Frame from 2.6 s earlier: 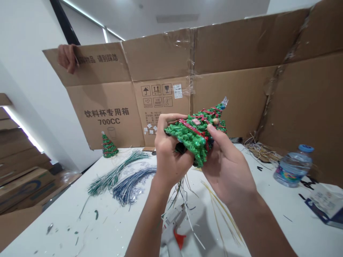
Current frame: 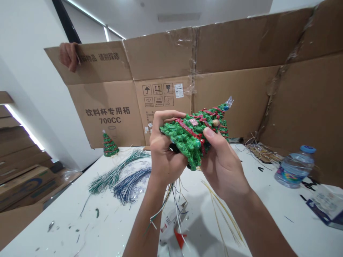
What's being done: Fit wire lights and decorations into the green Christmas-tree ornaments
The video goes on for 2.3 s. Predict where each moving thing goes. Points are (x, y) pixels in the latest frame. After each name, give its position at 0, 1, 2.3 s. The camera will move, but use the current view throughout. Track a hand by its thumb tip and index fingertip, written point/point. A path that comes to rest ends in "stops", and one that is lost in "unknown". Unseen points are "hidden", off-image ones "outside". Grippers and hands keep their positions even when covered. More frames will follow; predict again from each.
left hand: (204, 139)/(197, 137) (207, 140)/(199, 127) (205, 138)/(200, 135)
right hand: (203, 128)/(201, 108) (205, 125)/(200, 111) (208, 123)/(197, 122)

